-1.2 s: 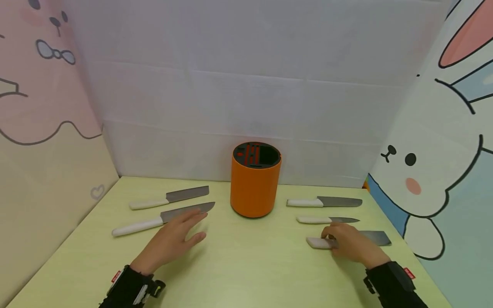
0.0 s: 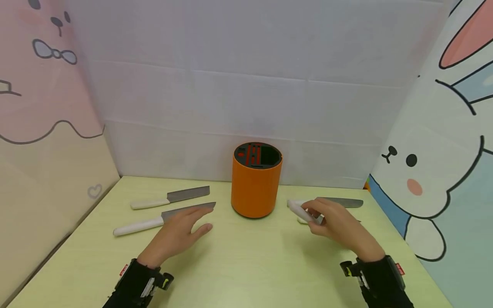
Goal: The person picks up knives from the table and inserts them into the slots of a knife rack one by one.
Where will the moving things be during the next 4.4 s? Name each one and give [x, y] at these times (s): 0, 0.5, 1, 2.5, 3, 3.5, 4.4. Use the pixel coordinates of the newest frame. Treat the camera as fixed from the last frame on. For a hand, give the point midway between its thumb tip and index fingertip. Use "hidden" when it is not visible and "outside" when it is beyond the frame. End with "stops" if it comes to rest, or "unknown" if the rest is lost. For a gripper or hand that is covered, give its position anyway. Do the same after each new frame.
white-handled cleaver: [320, 224] [300, 211] [280, 204] [264, 205] [265, 205] stops
left hand: [211, 218] [215, 216] [222, 210] [228, 203] [237, 190] [267, 165] [274, 168]
right hand: [304, 217] [290, 204] [274, 193] [263, 193] [263, 193] [265, 187] [264, 187]

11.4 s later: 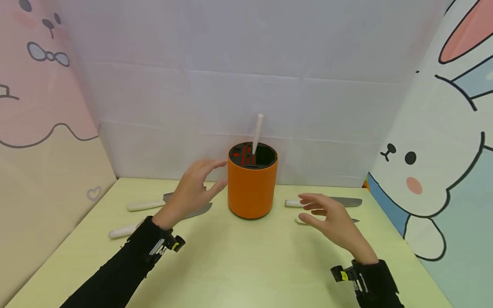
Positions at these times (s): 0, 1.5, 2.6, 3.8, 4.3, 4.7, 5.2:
small white-handled paring knife: [325, 221] [325, 221] [325, 222] [303, 218] [285, 216] [272, 209] [259, 205]
left hand: [227, 172] [225, 212] [225, 212] [230, 215] stops
right hand: [299, 207] [316, 221] [314, 223] [293, 217] [276, 213] [267, 206] [257, 202]

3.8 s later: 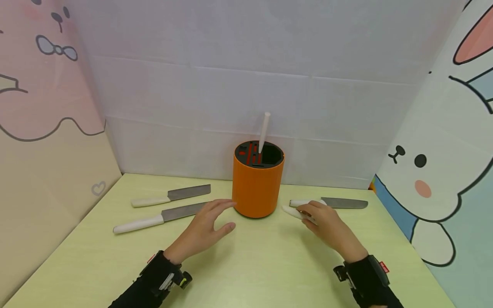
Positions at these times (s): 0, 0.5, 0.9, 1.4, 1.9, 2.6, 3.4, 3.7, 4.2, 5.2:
small white-handled paring knife: [310, 219] [292, 216] [279, 209] [266, 205] [262, 205] [263, 208] [262, 210] [262, 210] [262, 210] [260, 202]
left hand: [235, 214] [235, 215] [235, 215] [235, 214] [235, 214] [235, 214] [253, 190] [264, 187] [267, 188] [264, 174]
right hand: [299, 217] [282, 213] [273, 206] [263, 201] [262, 198] [262, 201] stops

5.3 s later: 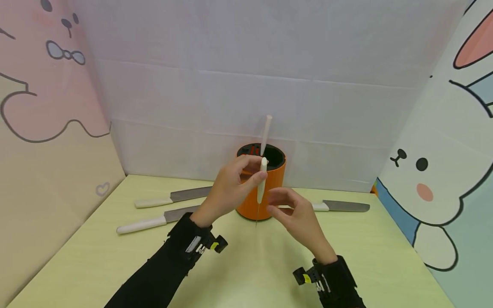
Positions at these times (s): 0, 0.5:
small white-handled paring knife: [260, 197] [262, 166]
left hand: [265, 170] [267, 137]

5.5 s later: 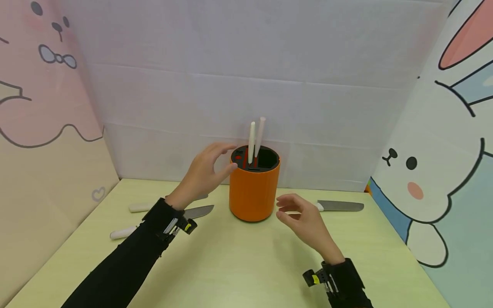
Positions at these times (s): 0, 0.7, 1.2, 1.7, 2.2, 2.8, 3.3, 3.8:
left hand: [236, 157] [220, 195] [218, 205] [220, 211] [223, 213] stops
right hand: [276, 207] [307, 214] [315, 220] [315, 222] [313, 218] [307, 206] stops

